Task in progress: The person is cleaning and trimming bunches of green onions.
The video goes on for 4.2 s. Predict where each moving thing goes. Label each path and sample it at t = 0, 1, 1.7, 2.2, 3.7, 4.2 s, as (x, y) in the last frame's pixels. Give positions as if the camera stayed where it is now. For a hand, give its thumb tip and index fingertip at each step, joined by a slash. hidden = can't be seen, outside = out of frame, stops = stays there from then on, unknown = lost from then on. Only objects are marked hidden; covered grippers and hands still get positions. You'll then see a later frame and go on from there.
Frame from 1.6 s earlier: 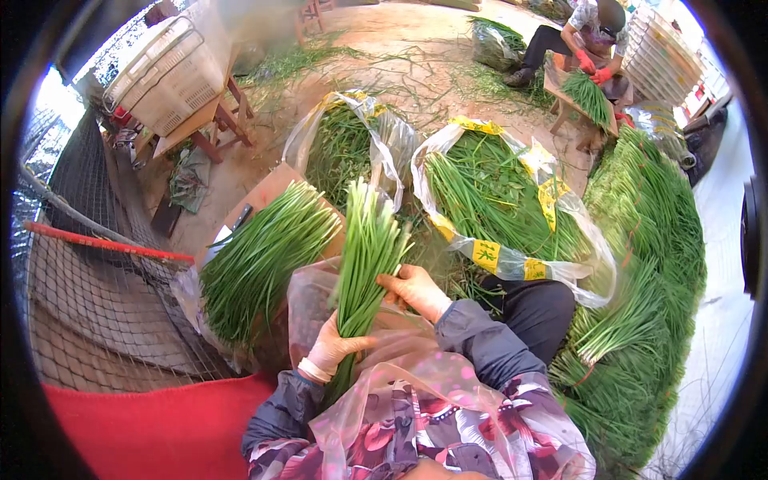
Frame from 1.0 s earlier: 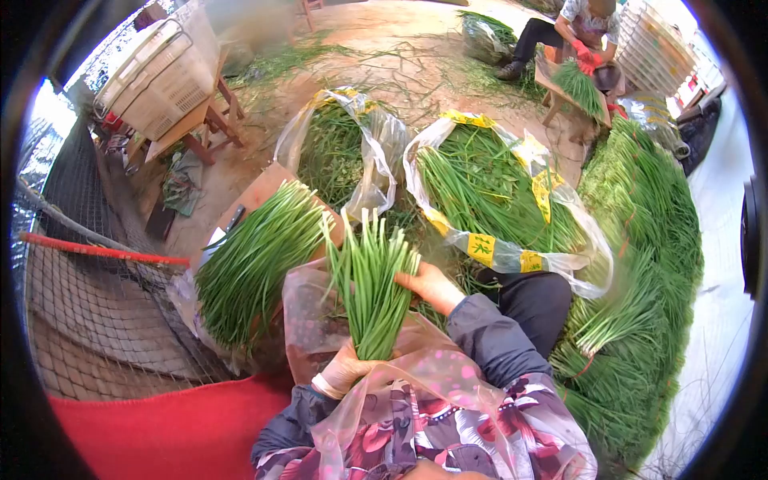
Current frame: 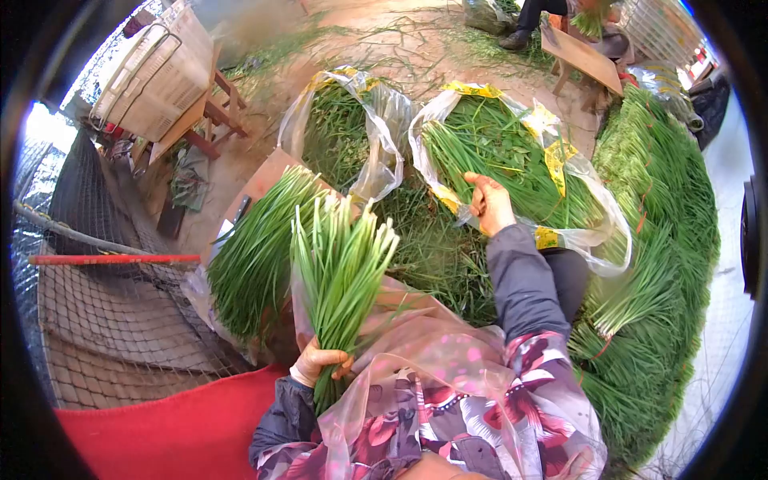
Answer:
bunch of green onions: (340, 282) (423, 250) (424, 289) (427, 293) (414, 284) (427, 293)
left hand: (345, 352)/(356, 332) (342, 251)/(365, 225) (387, 251)/(384, 227) (398, 243)/(395, 234) (338, 229)/(372, 212) (417, 251)/(414, 225)
right hand: (459, 200)/(451, 196) (421, 287)/(427, 233) (422, 264)/(419, 248) (405, 270)/(404, 254) (417, 306)/(407, 296) (440, 255)/(437, 242)

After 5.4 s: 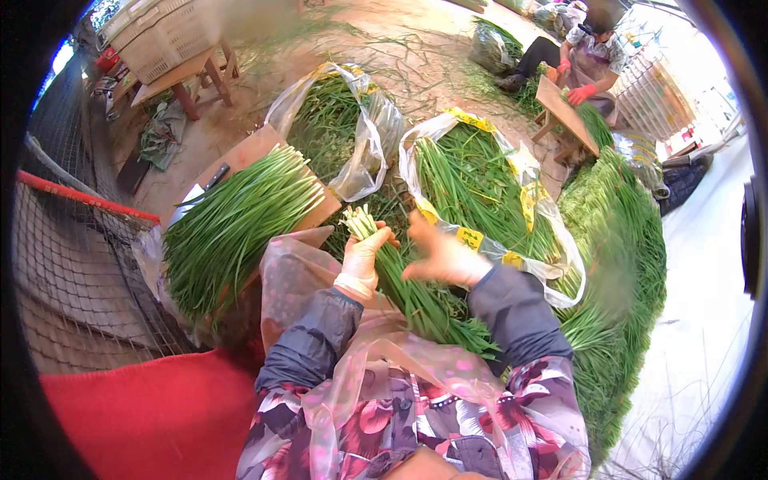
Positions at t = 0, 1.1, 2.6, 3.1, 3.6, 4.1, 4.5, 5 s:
bunch of green onions: (408, 292) (410, 290) (406, 297) (400, 291) (325, 195) (416, 236) (411, 203) (396, 199)
left hand: (386, 230)/(382, 222) (401, 252)/(406, 221) (401, 258)/(405, 240) (377, 257)/(375, 236) (213, 153)/(205, 150) (418, 290)/(436, 276) (358, 285)/(356, 223) (393, 291)/(396, 271)
right hand: (407, 275)/(419, 216) (438, 207)/(436, 183) (452, 139)/(457, 140) (347, 235)/(335, 182) (441, 299)/(440, 292) (437, 228)/(391, 233) (400, 231)/(381, 205) (385, 249)/(374, 227)

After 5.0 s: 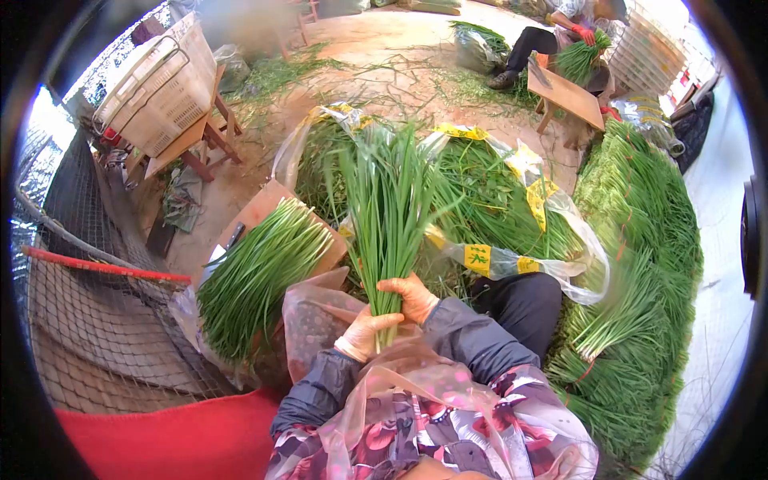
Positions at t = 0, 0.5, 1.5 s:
bunch of green onions: (386, 234) (394, 256) (358, 260)
left hand: (397, 322)/(402, 301) (400, 332)/(405, 318) (377, 342)/(378, 330)
right hand: (381, 285)/(371, 264) (411, 282)/(403, 270) (391, 292)/(395, 270)

